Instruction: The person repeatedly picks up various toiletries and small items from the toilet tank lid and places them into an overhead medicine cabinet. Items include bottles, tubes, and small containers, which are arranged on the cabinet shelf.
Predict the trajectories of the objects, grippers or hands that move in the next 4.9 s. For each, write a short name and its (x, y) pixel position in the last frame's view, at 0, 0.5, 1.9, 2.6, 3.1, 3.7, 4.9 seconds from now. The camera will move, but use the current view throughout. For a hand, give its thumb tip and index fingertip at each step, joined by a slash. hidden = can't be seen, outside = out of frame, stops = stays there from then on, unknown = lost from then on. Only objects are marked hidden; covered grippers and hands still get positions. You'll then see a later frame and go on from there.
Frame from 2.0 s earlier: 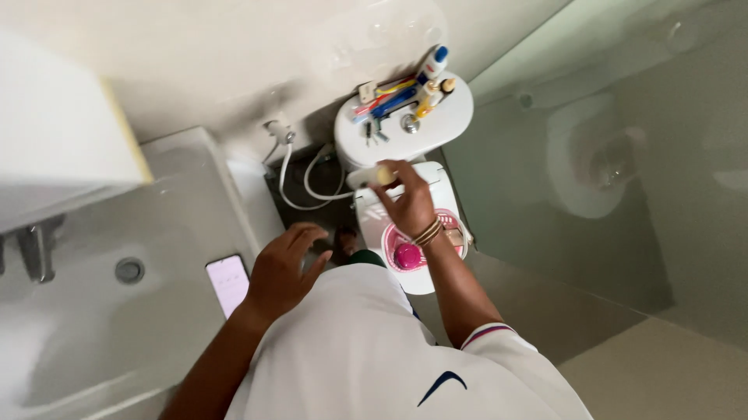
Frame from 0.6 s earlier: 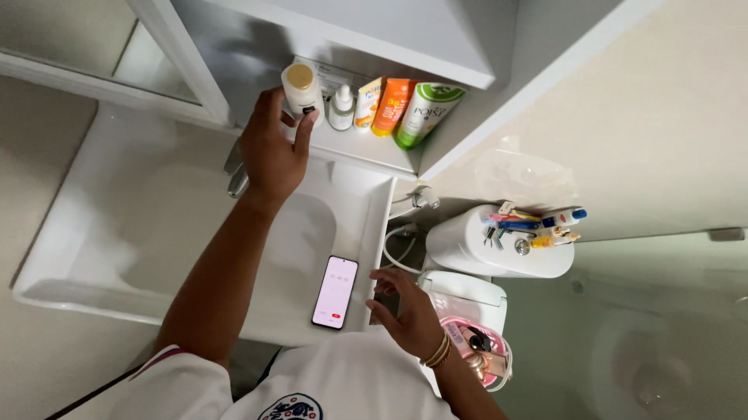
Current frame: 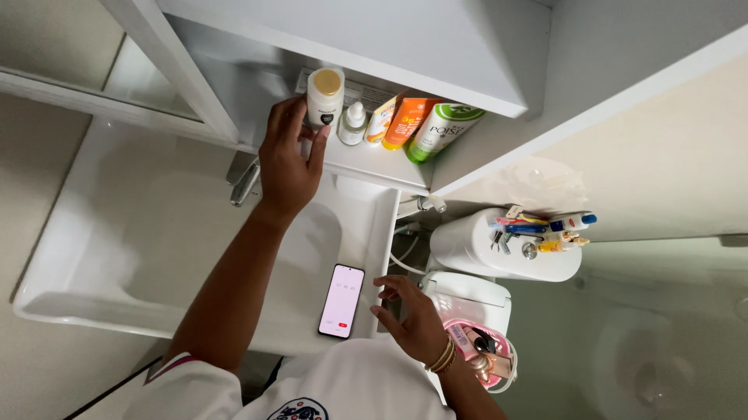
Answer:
small yellow bottle with white cap: (552, 246) (552, 246) (552, 246) (560, 248) (505, 255) (364, 227) (284, 67)
left hand: (323, 128)/(309, 99) (340, 190)/(342, 173) (485, 308)/(490, 290) (487, 301)/(490, 286) (485, 283)/(485, 261) (374, 241)/(365, 221) (286, 83)/(275, 62)
right hand: (375, 307)/(377, 284) (382, 303)/(385, 280) (561, 246)/(581, 248) (560, 247)/(571, 249) (505, 260)/(522, 245) (400, 285)/(400, 262) (349, 282)/(349, 264)

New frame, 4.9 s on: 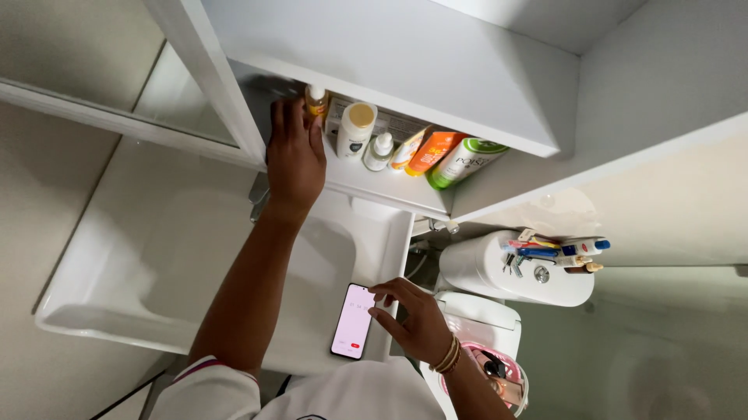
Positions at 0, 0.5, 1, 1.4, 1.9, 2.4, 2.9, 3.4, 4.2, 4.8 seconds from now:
dark brown dropper bottle: (583, 268) (583, 268) (583, 268) (583, 268) (583, 268) (583, 268) (589, 272) (584, 297) (468, 291) (302, 141)
left hand: (315, 118)/(306, 99) (317, 119)/(309, 106) (319, 137)/(307, 113) (408, 274)/(408, 271) (487, 337)/(490, 331) (506, 327)/(508, 322) (511, 324)/(512, 318) (517, 333)/(514, 322) (460, 298)/(457, 270) (316, 150)/(292, 129)
right hand: (370, 310)/(370, 293) (371, 306)/(372, 289) (378, 308)/(378, 291) (416, 309)/(421, 293) (519, 302)/(527, 287) (583, 274)/(603, 270) (582, 272)/(597, 270) (571, 298)/(595, 294) (474, 312)/(487, 289) (395, 335)/(397, 316)

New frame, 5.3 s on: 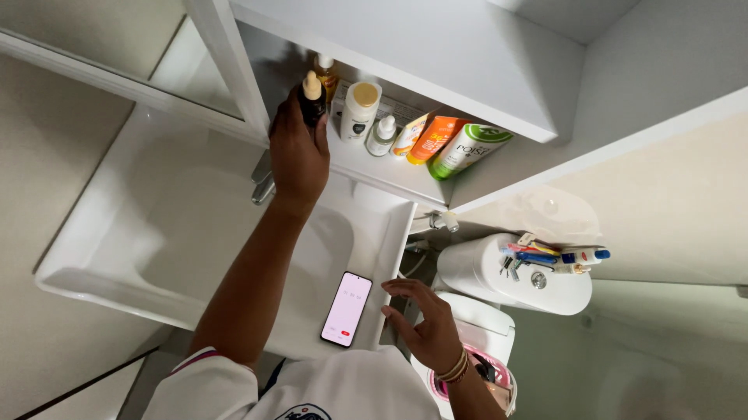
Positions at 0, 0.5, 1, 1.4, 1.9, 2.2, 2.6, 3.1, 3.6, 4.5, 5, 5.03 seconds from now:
white lotion bottle with blue cap: (584, 255) (584, 255) (584, 255) (584, 255) (584, 255) (584, 255) (589, 257) (619, 266) (529, 282) (307, 122) (322, 108) (324, 105)
left hand: (322, 115)/(299, 87) (328, 117)/(304, 89) (330, 145)/(299, 109) (428, 284)/(429, 281) (494, 336)/(501, 330) (502, 331)/(509, 326) (510, 324)/(514, 317) (518, 326)/(523, 317) (489, 308)/(493, 282) (317, 147)/(300, 134) (325, 135)/(301, 114) (324, 134)/(302, 115)
right hand: (384, 309)/(387, 294) (382, 303)/(386, 288) (398, 303)/(402, 287) (468, 298)/(476, 281) (569, 285)/(578, 283) (594, 264)/(613, 266) (588, 256)/(601, 258) (618, 268)/(636, 266) (536, 298)/(556, 276) (392, 325)/(391, 296) (387, 312)/(388, 286) (386, 312)/(387, 286)

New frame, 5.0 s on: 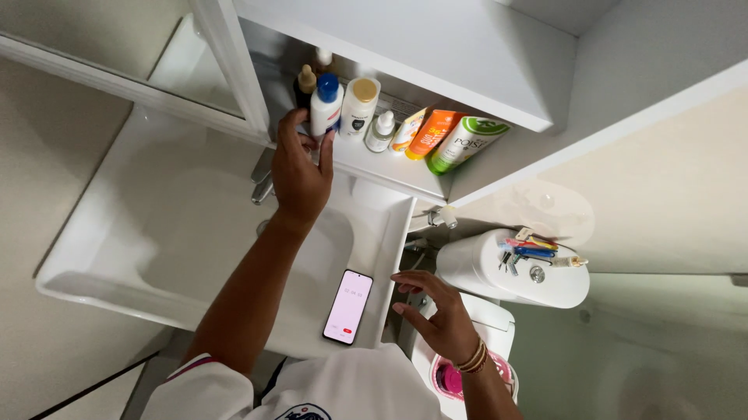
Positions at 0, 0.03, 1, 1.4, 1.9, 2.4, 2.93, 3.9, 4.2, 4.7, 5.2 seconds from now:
frosted dropper bottle with gold collar: (568, 262) (568, 262) (568, 262) (568, 262) (568, 262) (568, 262) (568, 262) (571, 263) (573, 263) (531, 265) (450, 268)
left hand: (329, 133)/(306, 113) (329, 133)/(307, 115) (368, 201)/(359, 190) (444, 299)/(449, 292) (725, 362)/(678, 332) outside outside (548, 321)/(546, 318) (528, 317)/(526, 308) (518, 300)/(519, 272) (448, 281)/(442, 257)
right hand: (395, 306)/(394, 281) (394, 306)/(393, 280) (408, 300)/(409, 272) (484, 288)/(492, 270) (536, 285)/(542, 278) (541, 286)/(546, 279) (543, 280)/(548, 274) (566, 260)/(575, 260) (569, 259)/(576, 261) (528, 269)/(544, 264) (445, 278)/(453, 258)

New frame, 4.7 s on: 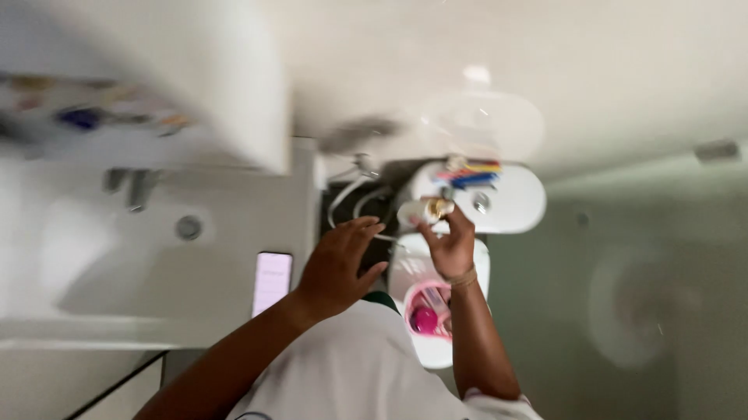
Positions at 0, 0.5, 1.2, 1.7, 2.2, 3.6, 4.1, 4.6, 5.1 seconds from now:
frosted dropper bottle with gold collar: (422, 211) (277, 254) outside (3, 129) (20, 121) hidden hidden hidden hidden
left hand: (385, 262)/(383, 230) (287, 264)/(268, 241) (27, 161)/outside (46, 139)/outside (67, 141)/(17, 127) (279, 254)/(280, 250) (325, 272)/(327, 265) (340, 270)/(342, 264) (342, 269)/(342, 261)
right hand: (413, 218)/(428, 208) (262, 269)/(264, 245) (218, 303)/(212, 280) (214, 304)/(212, 282) (214, 303)/(213, 280) (311, 283)/(314, 263) (388, 264)/(392, 247) (431, 237)/(437, 224) (450, 213)/(459, 206)

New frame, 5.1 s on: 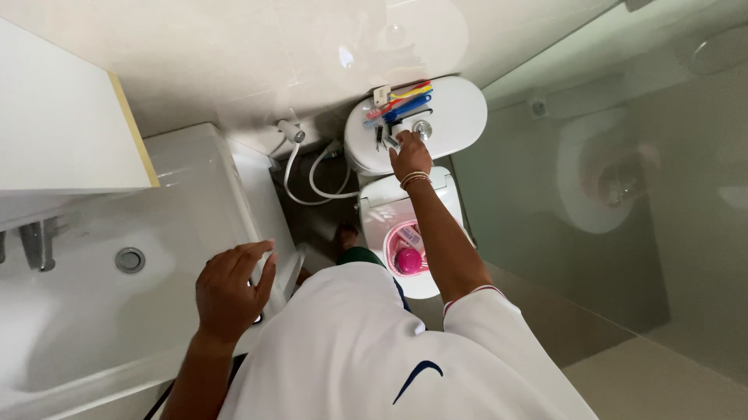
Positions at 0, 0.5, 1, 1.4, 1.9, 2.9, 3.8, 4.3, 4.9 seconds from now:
silver nail clipper: (392, 142) (392, 142) (391, 158) (323, 200) (212, 281) (320, 234) (405, 142) (401, 132) (401, 132)
left hand: (275, 256)/(272, 248) (279, 259)/(276, 249) (279, 263)/(276, 255) (280, 249)/(277, 226) (203, 300)/(201, 274) (319, 241)/(322, 227) (308, 244)/(309, 231) (307, 245)/(307, 232) (303, 249)/(303, 235)
right hand: (391, 150)/(398, 140) (394, 151)/(398, 143) (393, 165)/(396, 159) (329, 212)/(323, 195) (225, 289)/(204, 274) (326, 235)/(325, 223) (399, 144)/(409, 140) (383, 149)/(391, 145) (393, 151)/(397, 147)

